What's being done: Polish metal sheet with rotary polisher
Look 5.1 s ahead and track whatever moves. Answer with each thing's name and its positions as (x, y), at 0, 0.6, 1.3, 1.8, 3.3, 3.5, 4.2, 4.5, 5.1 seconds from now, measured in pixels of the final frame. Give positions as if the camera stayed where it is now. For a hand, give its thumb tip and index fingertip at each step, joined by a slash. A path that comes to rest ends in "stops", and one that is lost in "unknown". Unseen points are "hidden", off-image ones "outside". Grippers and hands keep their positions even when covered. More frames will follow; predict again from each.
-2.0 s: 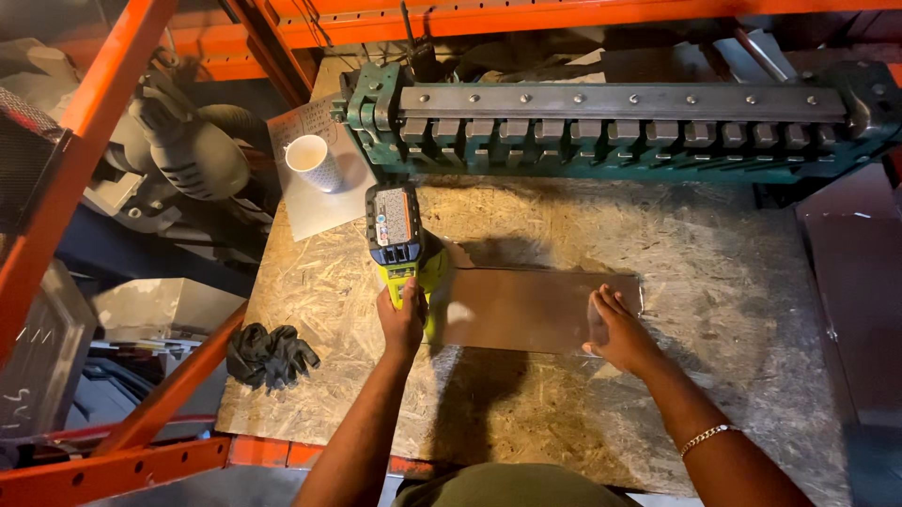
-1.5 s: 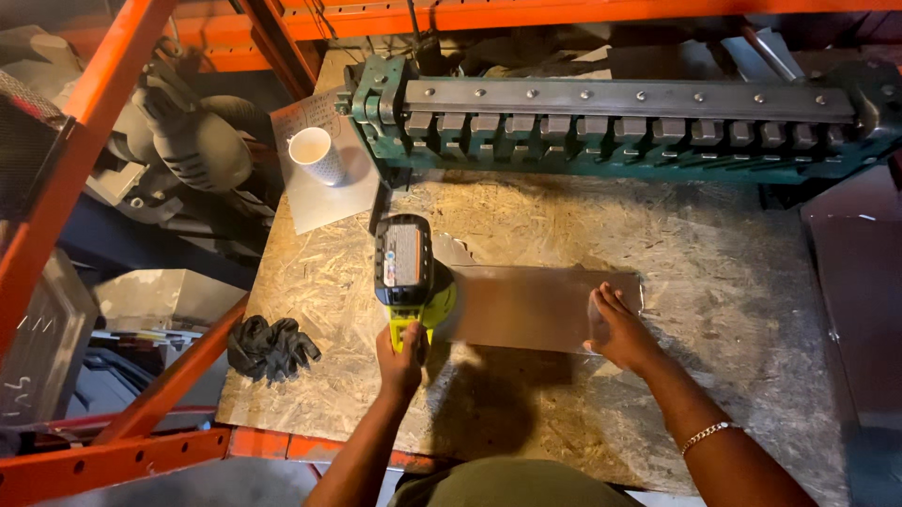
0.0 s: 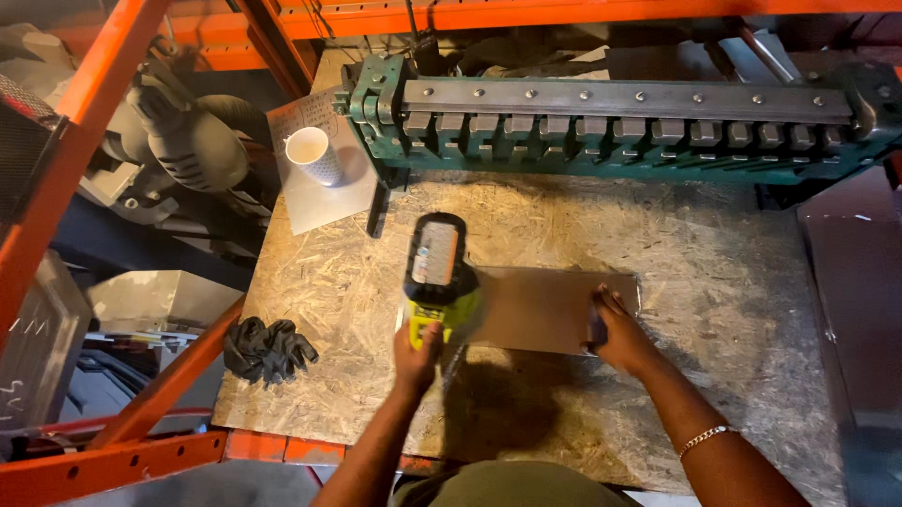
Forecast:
yellow-green cordless rotary polisher: (438, 282) (388, 299) (431, 312) (482, 304) (445, 279) (465, 276) (514, 282) (534, 285) (513, 275)
left hand: (438, 322)/(438, 338) (383, 336)/(390, 353) (423, 357)/(424, 371) (468, 347)/(468, 354) (449, 320)/(449, 334) (470, 319)/(469, 330) (509, 324)/(507, 336) (527, 324)/(523, 336) (508, 316)/(504, 325)
right hand: (584, 353)/(595, 294) (585, 350)/(591, 295) (584, 352)/(593, 295) (595, 345)/(592, 313) (583, 350)/(591, 296) stops

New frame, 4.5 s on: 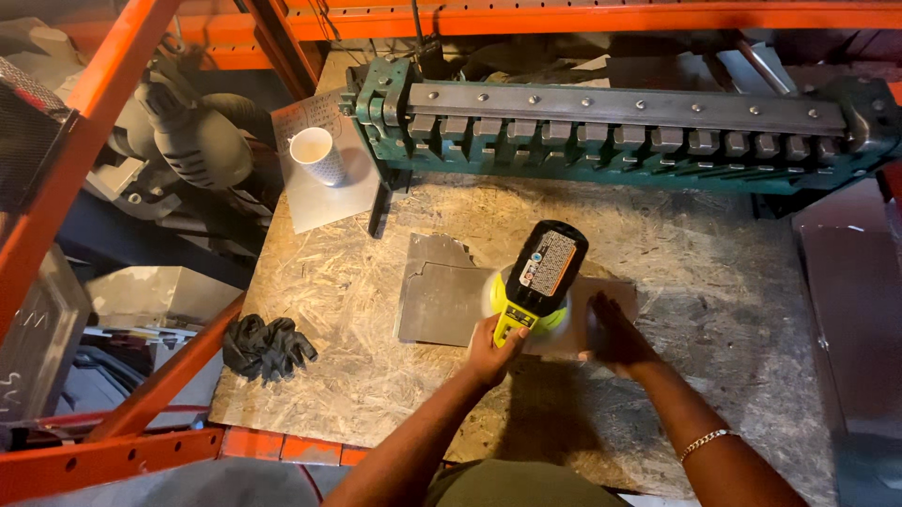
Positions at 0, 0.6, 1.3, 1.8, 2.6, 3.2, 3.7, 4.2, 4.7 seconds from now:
yellow-green cordless rotary polisher: (536, 287) (514, 277) (433, 294) (484, 307) (533, 289) (451, 287) (419, 276) (429, 253) (410, 255)
left hand: (527, 326)/(523, 337) (508, 318)/(505, 327) (426, 336)/(426, 352) (472, 350)/(469, 361) (524, 333)/(520, 342) (441, 327)/(441, 340) (420, 313)/(423, 328) (428, 283)/(429, 295) (414, 279)/(417, 295)

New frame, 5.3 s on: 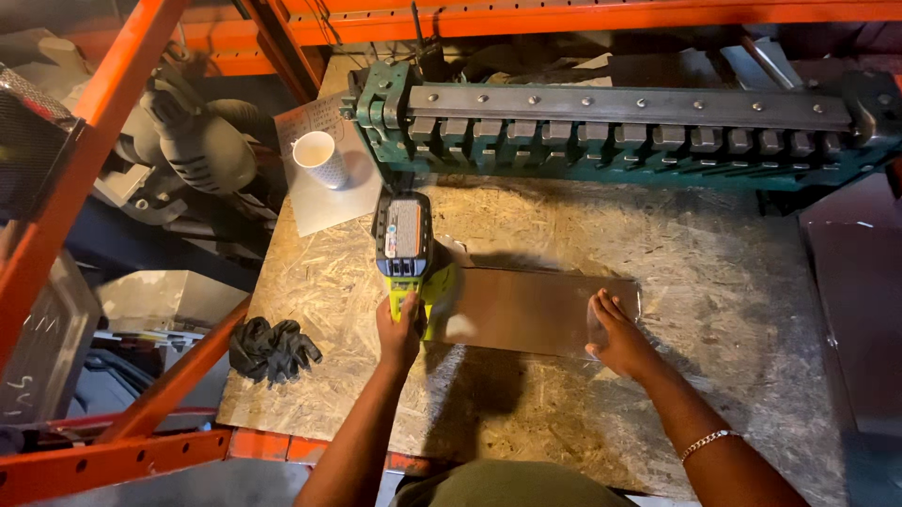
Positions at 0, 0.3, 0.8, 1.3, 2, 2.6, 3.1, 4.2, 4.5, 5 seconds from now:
yellow-green cordless rotary polisher: (410, 265) (403, 286) (425, 312) (451, 281) (415, 281) (405, 316) (450, 298) (467, 300) (436, 292) (452, 290)
left hand: (412, 292)/(416, 307) (402, 324)/(408, 339) (424, 356)/(427, 373) (448, 318)/(449, 335) (420, 318)/(422, 333) (409, 359)/(415, 386) (452, 343)/(452, 354) (468, 347)/(466, 357) (440, 335)/(442, 349) (456, 331)/(457, 344)

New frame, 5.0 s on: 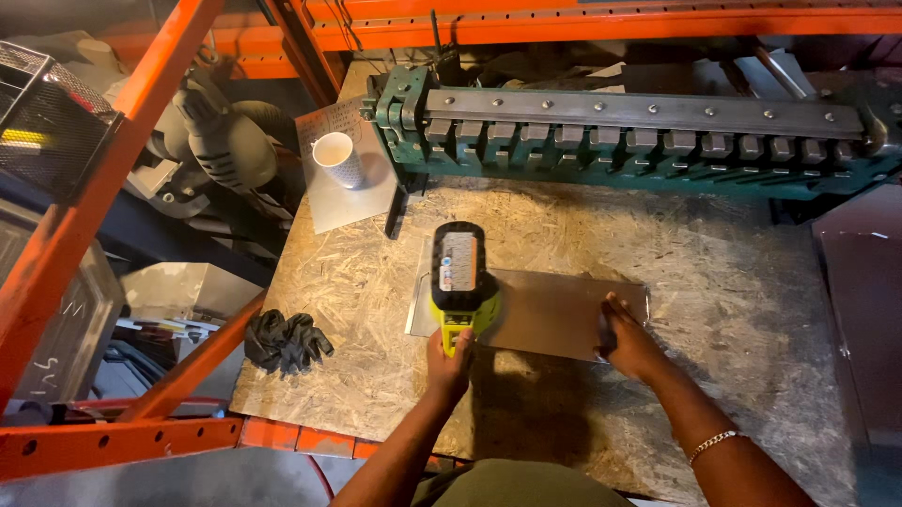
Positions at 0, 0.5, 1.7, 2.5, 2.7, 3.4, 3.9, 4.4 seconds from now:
yellow-green cordless rotary polisher: (462, 287) (515, 278) (458, 292) (457, 294) (474, 299) (532, 303) (549, 285) (562, 281)
left hand: (465, 327)/(465, 340) (514, 317)/(511, 330) (460, 335)/(460, 347) (453, 334)/(452, 351) (465, 341)/(464, 358) (522, 352)/(519, 360) (542, 325)/(537, 337) (577, 327)/(566, 343)

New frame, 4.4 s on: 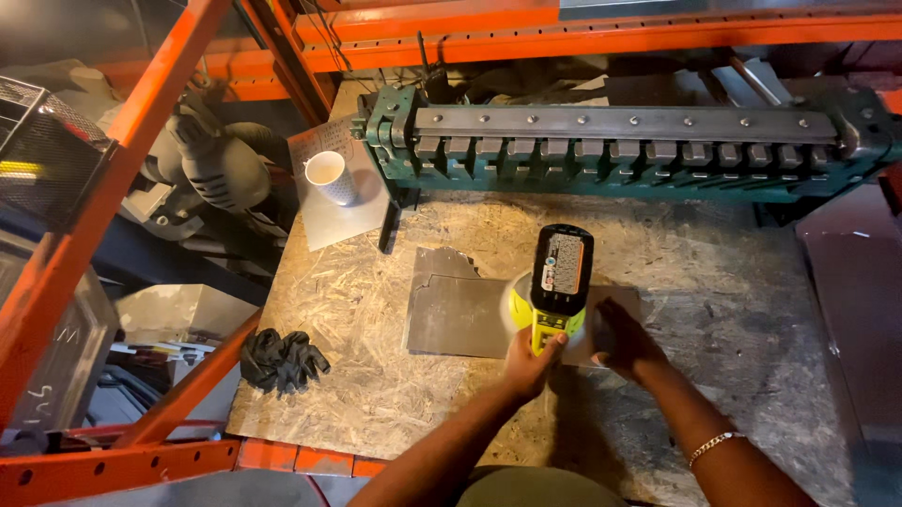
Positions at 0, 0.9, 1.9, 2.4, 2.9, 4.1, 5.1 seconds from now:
yellow-green cordless rotary polisher: (554, 290) (568, 300) (570, 299) (609, 309) (547, 293) (625, 288) (550, 298)
left hand: (571, 336)/(561, 352) (605, 351)/(588, 364) (472, 314)/(456, 282) (470, 332)/(446, 287) (466, 353)/(446, 291) (461, 345)/(447, 290) (459, 346)/(447, 289)
right hand: (594, 357)/(599, 303) (586, 357)/(587, 291) (557, 339)/(564, 349) (582, 368)/(590, 369) (541, 351)/(557, 347) (612, 336)/(622, 338) (545, 360)/(558, 357)

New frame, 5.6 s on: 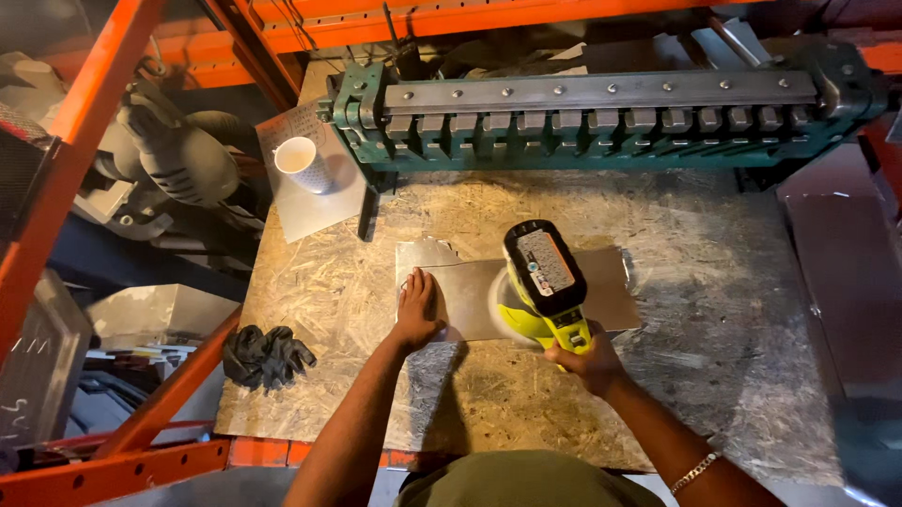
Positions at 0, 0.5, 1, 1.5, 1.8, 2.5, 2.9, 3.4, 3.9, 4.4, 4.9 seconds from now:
yellow-green cordless rotary polisher: (543, 287) (612, 289) (585, 269) (514, 267) (489, 272) (547, 275) (599, 275) (558, 280) (494, 269) (504, 270) (571, 281)
right hand: (543, 350)/(556, 345) (601, 350)/(612, 343) (577, 325)/(586, 323) (511, 328)/(524, 322) (488, 335)/(497, 327) (539, 335)/(553, 331) (593, 331)/(603, 333) (553, 334)/(569, 327) (491, 327)/(504, 318) (501, 333)/(520, 323) (563, 342)/(579, 337)

